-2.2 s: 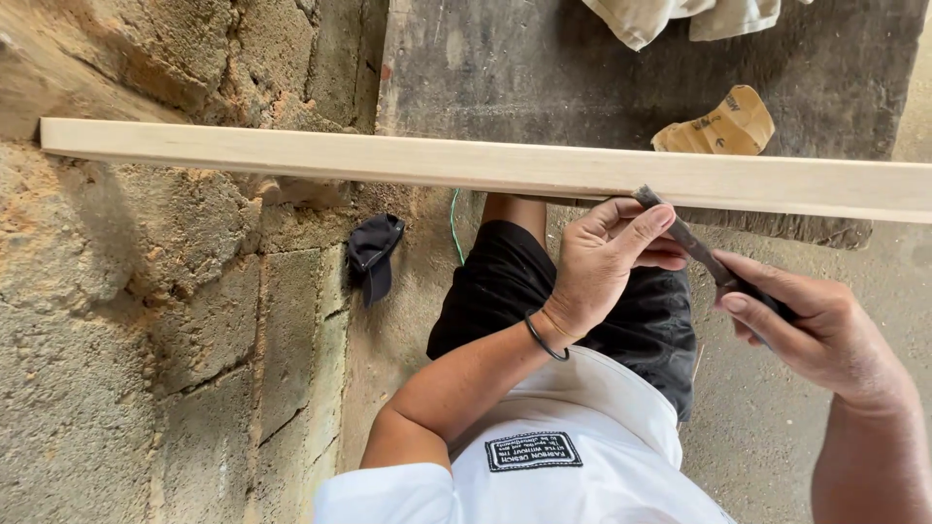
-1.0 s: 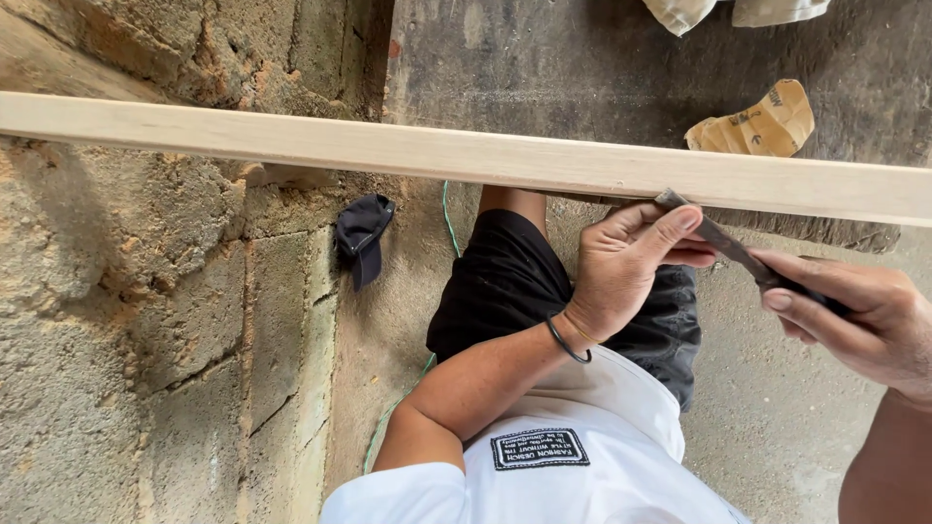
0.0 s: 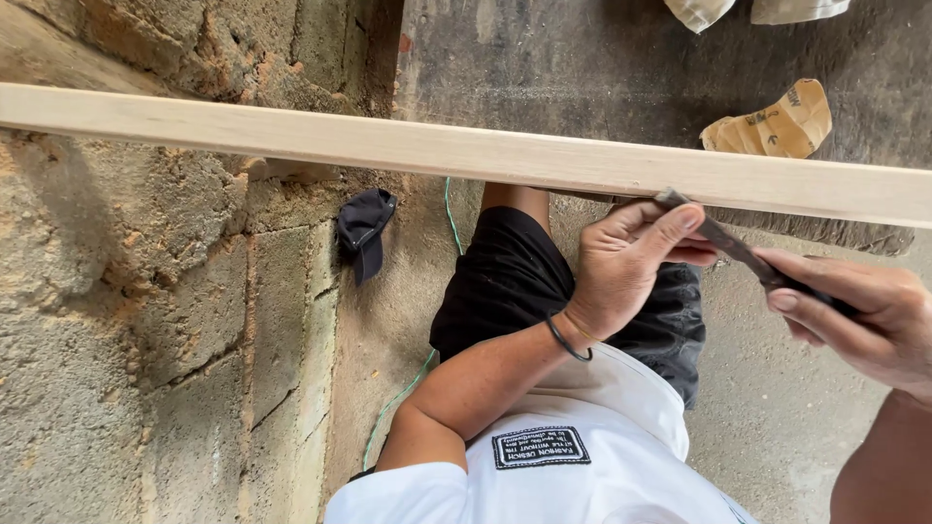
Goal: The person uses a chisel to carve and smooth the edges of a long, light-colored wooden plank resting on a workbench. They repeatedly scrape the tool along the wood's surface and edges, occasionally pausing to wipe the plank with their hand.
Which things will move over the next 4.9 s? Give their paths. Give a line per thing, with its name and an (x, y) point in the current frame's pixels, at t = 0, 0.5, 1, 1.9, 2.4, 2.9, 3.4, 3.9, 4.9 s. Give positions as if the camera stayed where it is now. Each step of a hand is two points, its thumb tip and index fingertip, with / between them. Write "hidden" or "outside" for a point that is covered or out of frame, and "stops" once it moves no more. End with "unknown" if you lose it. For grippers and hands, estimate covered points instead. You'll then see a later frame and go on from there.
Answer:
chisel with dark handle: (759, 266) (691, 268) (757, 271) (744, 260) (710, 255) (763, 263) (760, 264) (725, 255) (691, 250)
left hand: (688, 217)/(698, 221) (608, 225)/(614, 224) (691, 228)/(697, 221) (674, 213)/(687, 220) (632, 211)/(640, 217) (687, 214)/(699, 220) (679, 212)/(692, 220) (647, 209)/(661, 218) (612, 205)/(624, 215)
right hand: (773, 301)/(752, 250) (720, 311)/(690, 254) (780, 317)/(760, 260) (772, 295)/(749, 247) (739, 288)/(714, 237) (793, 298)/(768, 250) (787, 296)/(760, 244) (760, 291)/(728, 239) (729, 287)/(693, 234)

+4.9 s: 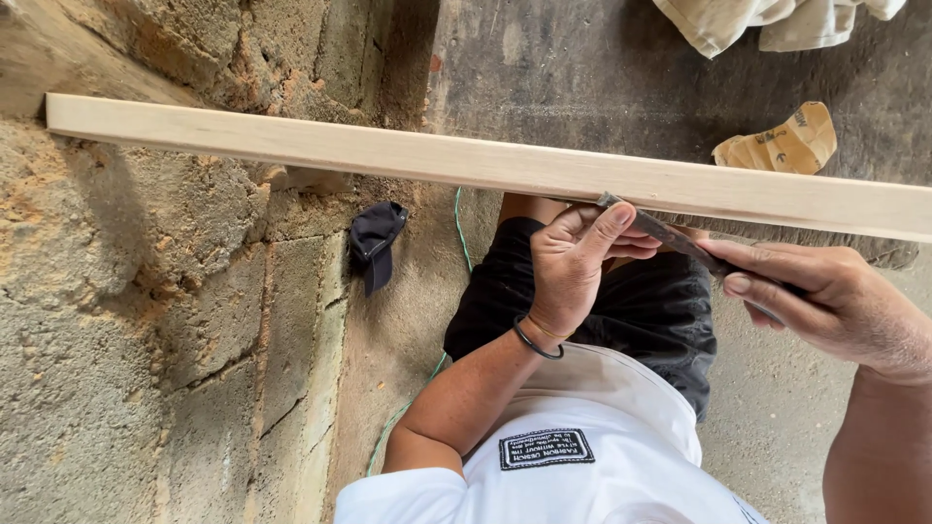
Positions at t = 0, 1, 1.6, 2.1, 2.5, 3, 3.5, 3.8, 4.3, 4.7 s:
chisel with dark handle: (702, 256) (720, 260) (647, 249) (638, 251) (589, 246) (481, 250) (515, 255) (499, 282) (557, 268) (515, 264)
left hand: (627, 213)/(638, 223) (640, 216)/(655, 225) (570, 209)/(584, 216) (557, 208)/(574, 218) (511, 212)/(520, 220) (486, 250)/(490, 248) (512, 268)/(513, 265) (469, 253)/(467, 231) (405, 215)/(307, 172) (255, 170)/(166, 141)
right hand: (739, 291)/(704, 241) (750, 294)/(719, 245) (680, 284)/(648, 237) (669, 282)/(636, 240) (621, 277)/(590, 237) (527, 270)/(515, 261) (529, 254)/(521, 259) (505, 319)/(493, 294) (545, 301)/(536, 286) (506, 299)/(500, 286)

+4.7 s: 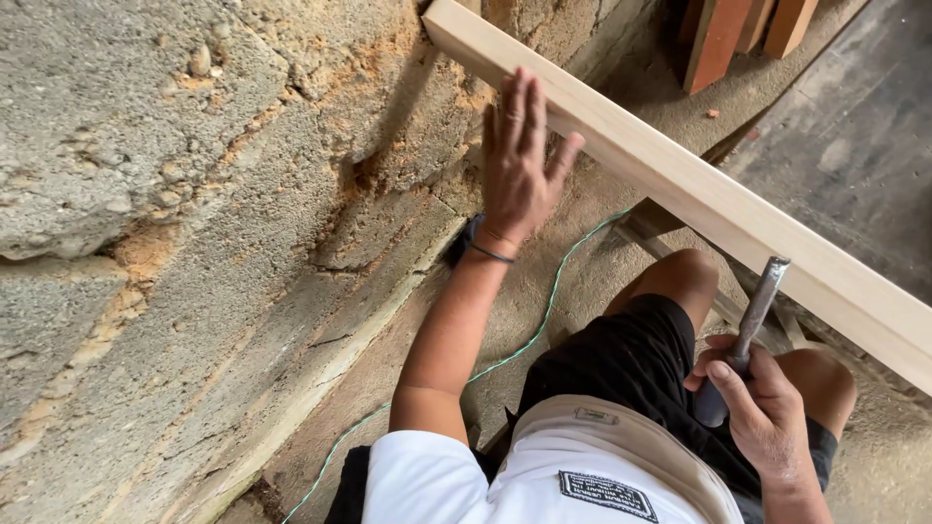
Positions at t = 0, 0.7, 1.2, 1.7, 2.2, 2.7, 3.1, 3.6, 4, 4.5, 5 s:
chisel with dark handle: (744, 339) (678, 284) (693, 277) (699, 284) (693, 277) (684, 263) (670, 252) (659, 241) (645, 231) (641, 227) (635, 221)
left hand: (577, 137)/(534, 78) (654, 219)/(657, 217) (670, 210)/(672, 217) (672, 213)/(673, 220) (664, 206)/(663, 214) (652, 198)/(650, 206) (637, 187)/(636, 197) (623, 176)/(622, 186) (607, 166)/(606, 175) (603, 164)/(604, 171) (598, 157)/(599, 166)
right hand: (717, 364)/(708, 349) (680, 318)/(688, 270) (695, 321)/(701, 271) (703, 321)/(703, 271) (697, 317)/(697, 266) (691, 309)/(690, 259) (679, 297)/(676, 247) (669, 287)/(663, 235) (655, 276)/(650, 225) (654, 271)/(643, 221) (644, 266)/(637, 216)

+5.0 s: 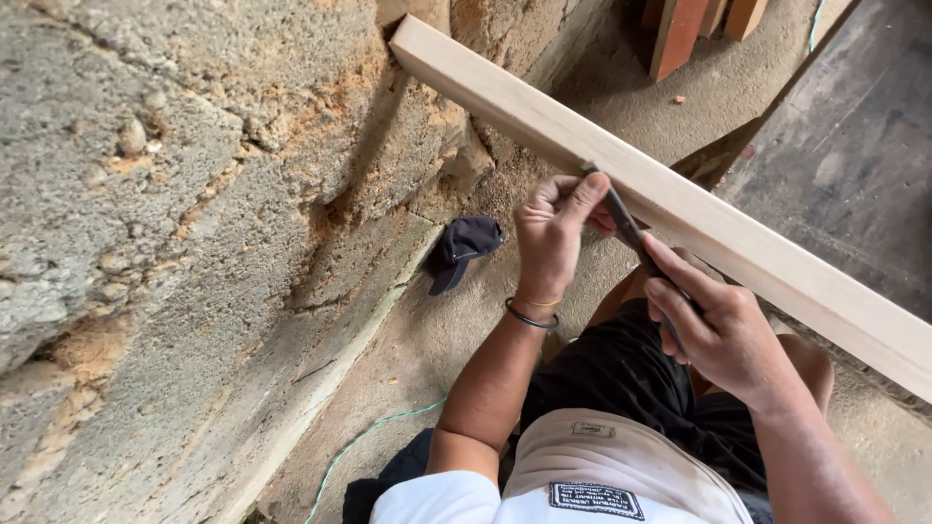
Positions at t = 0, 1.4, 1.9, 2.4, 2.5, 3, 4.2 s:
chisel with dark handle: (641, 247) (600, 265) (727, 311) (696, 294) (703, 294) (696, 285) hidden
left hand: (597, 182)/(596, 189) (476, 154)/(471, 142) (680, 277)/(681, 254) (657, 225)/(655, 218) (662, 224)/(660, 220) (659, 215)/(657, 216) (627, 193)/(622, 203)
right hand: (654, 294)/(641, 240) (620, 308)/(608, 253) (739, 367)/(738, 305) (712, 354)/(708, 292) (717, 354)/(712, 291) (711, 348)/(706, 285) (707, 324)/(702, 273)

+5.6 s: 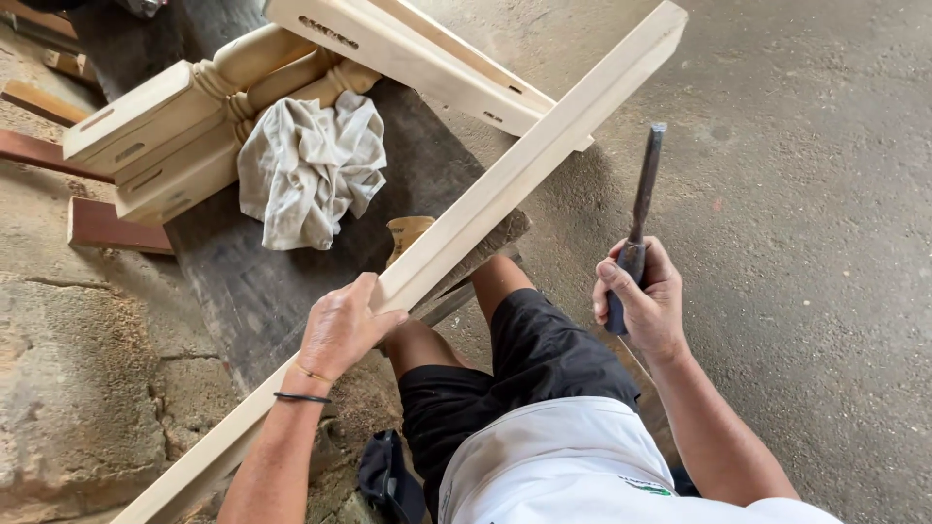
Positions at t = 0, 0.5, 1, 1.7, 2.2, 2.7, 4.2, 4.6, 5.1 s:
chisel with dark handle: (636, 233) (662, 207) (638, 332) (632, 324) (630, 308) (676, 334) (781, 39) (767, 18) (778, 44)
left hand: (403, 321)/(375, 291) (393, 320)/(367, 290) (433, 298)/(432, 277) (388, 428)/(388, 441) (414, 465)/(421, 478) (429, 435)/(440, 448) (737, 26)/(746, 21) (710, 11)/(728, 9) (708, 16)/outside
right hand: (603, 264)/(612, 257) (633, 236)/(642, 236) (615, 338)/(633, 346) (603, 330)/(627, 343) (600, 318)/(626, 338) (668, 352)/(682, 359) (808, 47)/(810, 46) (781, 30)/(804, 17) (792, 42)/(801, 44)

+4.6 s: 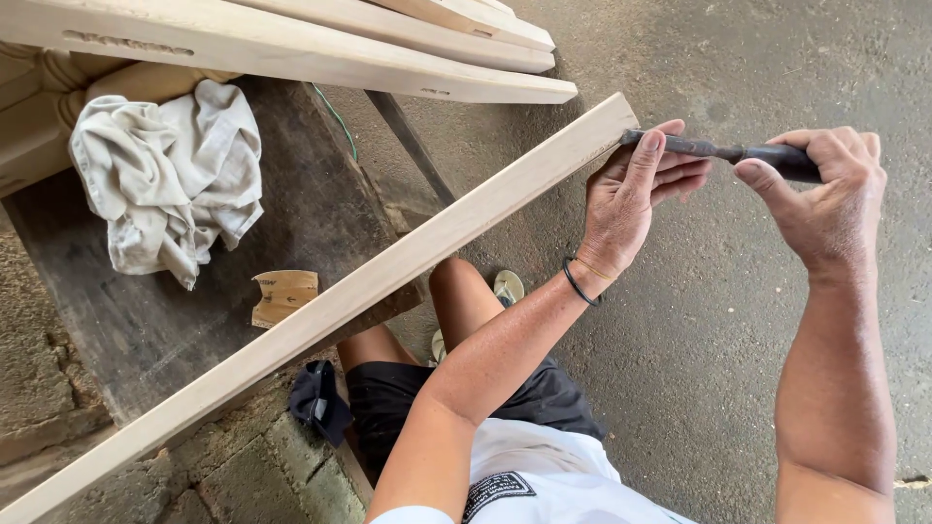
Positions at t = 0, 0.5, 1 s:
chisel with dark handle: (724, 153) (734, 172) (670, 214)
left hand: (653, 139)/(682, 127) (620, 198)/(620, 176) (583, 162)/(576, 132)
right hand: (738, 166)/(773, 150) (744, 183)/(759, 177) (681, 225)/(688, 218)

